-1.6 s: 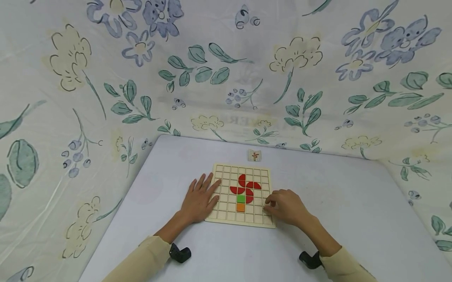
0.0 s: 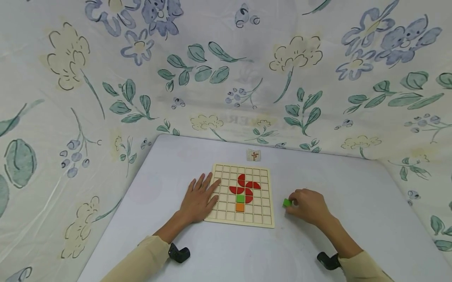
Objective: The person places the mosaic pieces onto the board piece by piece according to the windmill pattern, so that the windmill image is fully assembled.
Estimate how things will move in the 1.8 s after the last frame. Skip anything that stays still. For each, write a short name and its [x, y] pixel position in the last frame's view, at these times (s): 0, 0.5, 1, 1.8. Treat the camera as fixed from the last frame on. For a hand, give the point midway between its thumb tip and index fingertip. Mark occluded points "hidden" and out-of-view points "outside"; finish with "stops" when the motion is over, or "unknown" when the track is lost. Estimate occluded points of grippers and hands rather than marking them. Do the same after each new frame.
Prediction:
green square mosaic tile: [287, 203] [268, 205] [247, 215] [239, 216]
right hand: [285, 206] [264, 207] [243, 215] [233, 218]

